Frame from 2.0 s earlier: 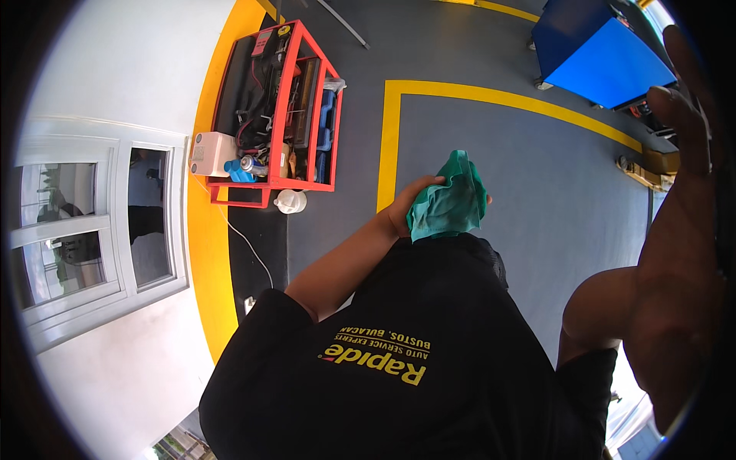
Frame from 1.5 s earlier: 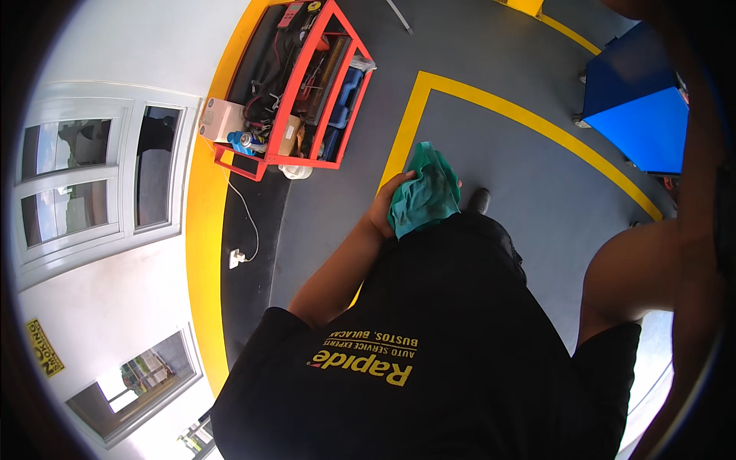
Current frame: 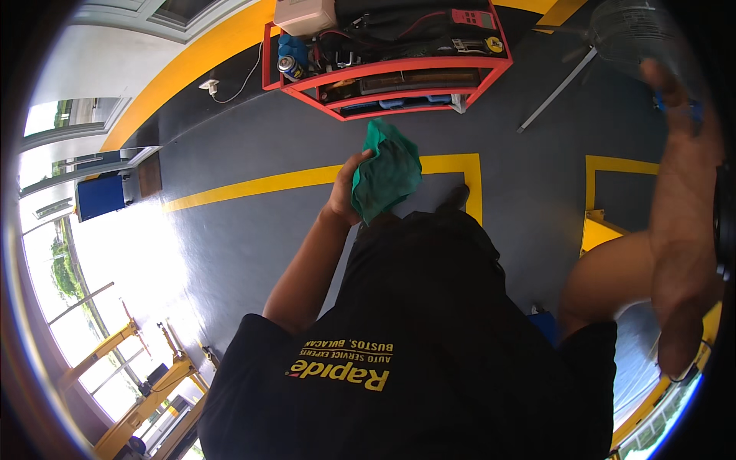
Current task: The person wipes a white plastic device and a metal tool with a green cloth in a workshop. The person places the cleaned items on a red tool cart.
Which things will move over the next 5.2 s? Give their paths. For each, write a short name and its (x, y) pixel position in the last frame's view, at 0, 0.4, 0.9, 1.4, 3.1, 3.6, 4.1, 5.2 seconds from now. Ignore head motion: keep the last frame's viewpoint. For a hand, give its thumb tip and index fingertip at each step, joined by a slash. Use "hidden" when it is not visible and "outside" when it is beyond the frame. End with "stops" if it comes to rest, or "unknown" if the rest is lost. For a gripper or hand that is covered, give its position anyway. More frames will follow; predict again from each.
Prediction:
green cloth: (386, 172) (439, 185) (510, 142) (483, 119) (495, 56) (465, 22) outside (376, 22)
metal brake piston spreader tool: hidden hidden hidden hidden (533, 83) (456, 52) (397, 46) (358, 37)
left hand: (366, 149)/(396, 153) (415, 161)/(433, 167) (408, 113)/(415, 117) (401, 76)/(401, 79) (524, 88)/(498, 93) (414, 7)/(424, 29) (351, 24)/(378, 20) (339, 26)/(342, 35)
right hand: (674, 314)/(713, 205) (488, 169)/(476, 166) (519, 141)/(505, 134) (500, 113)/(485, 116) (527, 55)/(508, 56) (484, 3)/(468, 6) outside (387, 24)/(409, 14)

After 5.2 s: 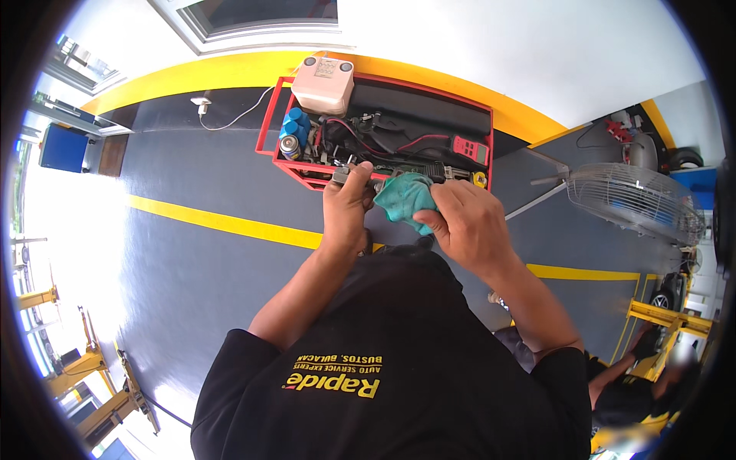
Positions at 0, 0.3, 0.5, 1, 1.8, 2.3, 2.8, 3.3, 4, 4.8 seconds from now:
green cloth: (405, 199) (438, 200) (421, 199) (416, 211) (512, 180) (403, 198) (419, 217) (439, 203) (443, 193) (466, 177)
metal brake piston spreader tool: (377, 186) (395, 207) (387, 197) (385, 193) (404, 204) (385, 212) (391, 224) (410, 231) (409, 220) (409, 221)
left hand: (363, 165)/(363, 177) (374, 168)/(367, 189) (365, 166)/(362, 184) (370, 168)/(363, 184) (375, 165)/(364, 186) (383, 174)/(372, 194) (395, 190)/(383, 205) (416, 205)/(394, 211) (406, 195)/(387, 206) (405, 198)/(388, 205)
right hand: (415, 212)/(434, 198) (446, 171)/(434, 202) (433, 198)/(436, 193) (423, 227)/(440, 209) (531, 189)/(504, 178) (409, 221)/(428, 212) (428, 225)/(425, 204) (440, 202)/(425, 207) (456, 201)/(451, 197) (464, 203)/(453, 188)

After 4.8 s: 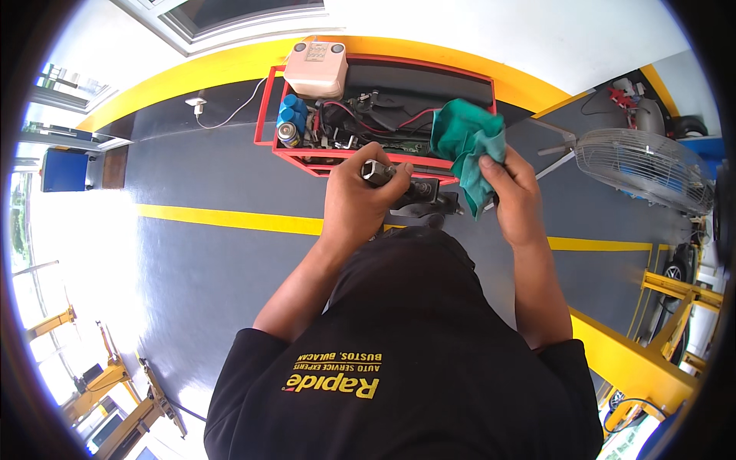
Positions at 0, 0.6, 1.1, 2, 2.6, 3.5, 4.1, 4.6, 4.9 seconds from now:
green cloth: (469, 145) (410, 175) (391, 175) (408, 160) (386, 131) (445, 91) (417, 156) (391, 176) (411, 148)
metal brake piston spreader tool: (414, 195) (385, 172) (392, 182) (408, 206) (381, 190) (379, 189) (376, 127) (398, 117) (393, 135)
left hand: (407, 172)/(390, 181) (405, 176)/(386, 171) (408, 193)/(401, 176) (402, 214)/(421, 197) (378, 202)/(374, 179) (345, 185)/(365, 180) (401, 96)/(379, 70) (421, 120)/(389, 101) (384, 110)/(380, 88)
right hand: (470, 172)/(457, 157) (413, 188)/(420, 175) (408, 190)/(401, 155) (393, 177)/(369, 147) (387, 134)/(375, 116) (463, 89)/(436, 83) (453, 142)/(420, 135) (383, 147)/(384, 115) (404, 135)/(391, 120)

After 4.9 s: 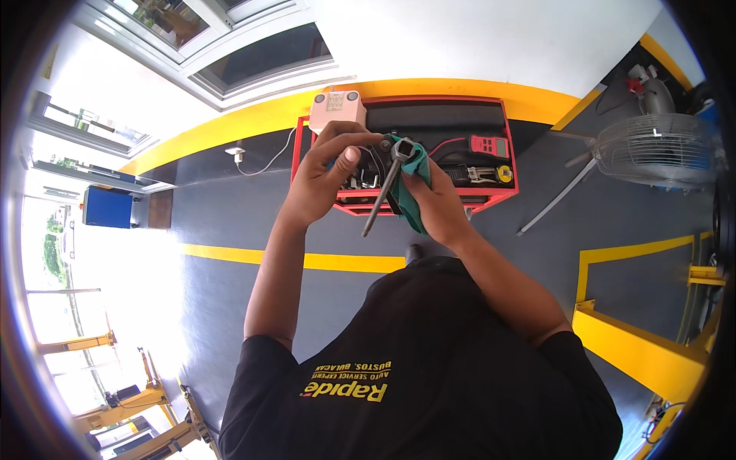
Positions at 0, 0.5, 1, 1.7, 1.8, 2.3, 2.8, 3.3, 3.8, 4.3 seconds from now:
green cloth: (413, 182) (416, 180) (449, 169) (401, 223) (402, 224) (457, 194) (471, 184) (409, 219) (393, 206) (395, 206)
metal brake piston spreader tool: (392, 172) (391, 195) (409, 196) (380, 174) (385, 174) (413, 212) (428, 221) (398, 231) (398, 231) (396, 224)
left hand: (372, 154)/(375, 134) (384, 186)/(384, 164) (371, 187)/(388, 167) (371, 187)/(405, 185) (372, 184)/(409, 187) (396, 232)/(396, 179) (399, 215)/(420, 219) (389, 207)/(409, 206) (392, 209)/(403, 210) (391, 202)/(404, 203)
right hand: (404, 171)/(394, 160) (403, 179)/(395, 176) (460, 154)/(443, 155) (424, 240)/(393, 210) (422, 241)/(395, 209) (441, 230)/(445, 188) (504, 155)/(472, 164) (420, 221)/(406, 203) (403, 191)/(409, 186) (399, 192)/(406, 171)

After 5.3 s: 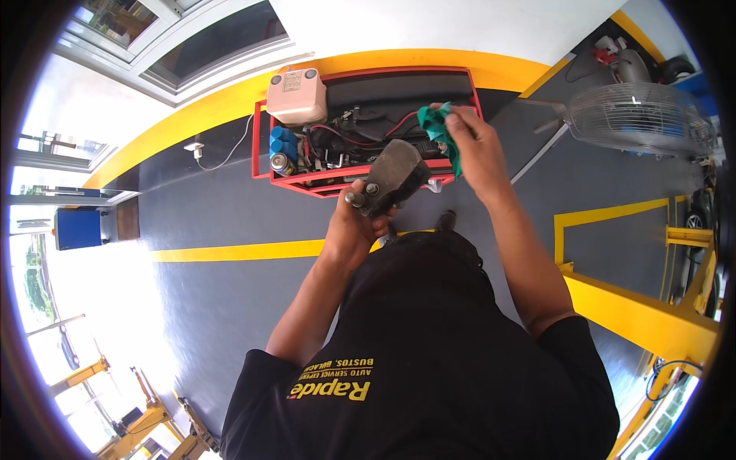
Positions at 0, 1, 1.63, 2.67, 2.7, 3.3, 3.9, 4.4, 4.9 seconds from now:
green cloth: (439, 130) (401, 200) (416, 162) (436, 158) (450, 166) (455, 180) (410, 177) (432, 192) (430, 227)
metal brake piston spreader tool: (388, 181) (389, 180) (377, 173) (396, 182) (392, 186) (414, 198) (384, 215) (388, 168) (432, 187)
left hand: (354, 178)/(383, 186) (356, 176)/(386, 181) (340, 168)/(374, 178) (360, 185)/(372, 185) (359, 185)/(373, 186) (385, 202)/(385, 187) (369, 194)/(394, 208) (351, 180)/(382, 182) (392, 213)/(394, 200)
right hand: (451, 115)/(437, 109) (431, 189)/(405, 176) (424, 204)/(399, 181) (469, 145)/(440, 135) (480, 142)/(450, 130) (480, 133)/(449, 140) (416, 223)/(393, 191) (461, 155)/(431, 156) (449, 159)/(425, 168)

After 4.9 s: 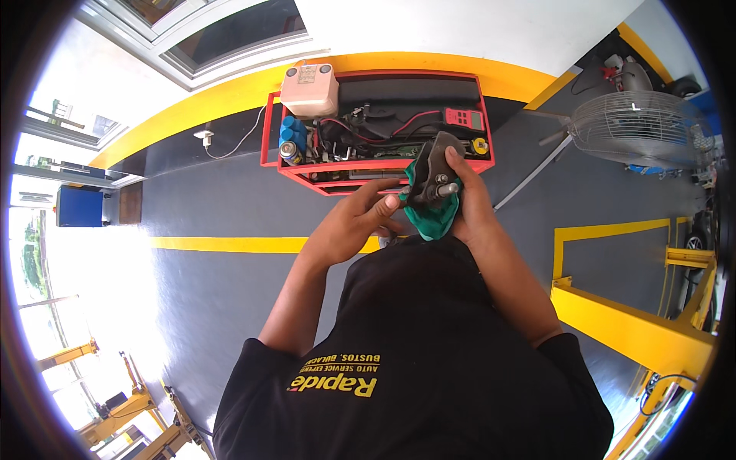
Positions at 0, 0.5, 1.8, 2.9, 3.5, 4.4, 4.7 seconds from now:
green cloth: (431, 214) (441, 213) (458, 204) (433, 190) (433, 203) (418, 148) (413, 147)
metal brake piston spreader tool: (435, 175) (442, 178) (424, 186) (404, 194) (389, 202) (421, 236) (409, 194)
left hand: (395, 193)/(397, 186) (354, 193)/(392, 187) (386, 174)/(405, 176) (376, 181)/(369, 181) (363, 193)/(359, 194) (406, 243)/(407, 244) (396, 198)/(396, 201)
right hand: (452, 148)/(429, 157) (470, 144)/(434, 152) (461, 141)/(428, 138) (439, 176)/(426, 180) (441, 175)/(428, 181) (413, 156)/(414, 142) (418, 157)/(419, 147)

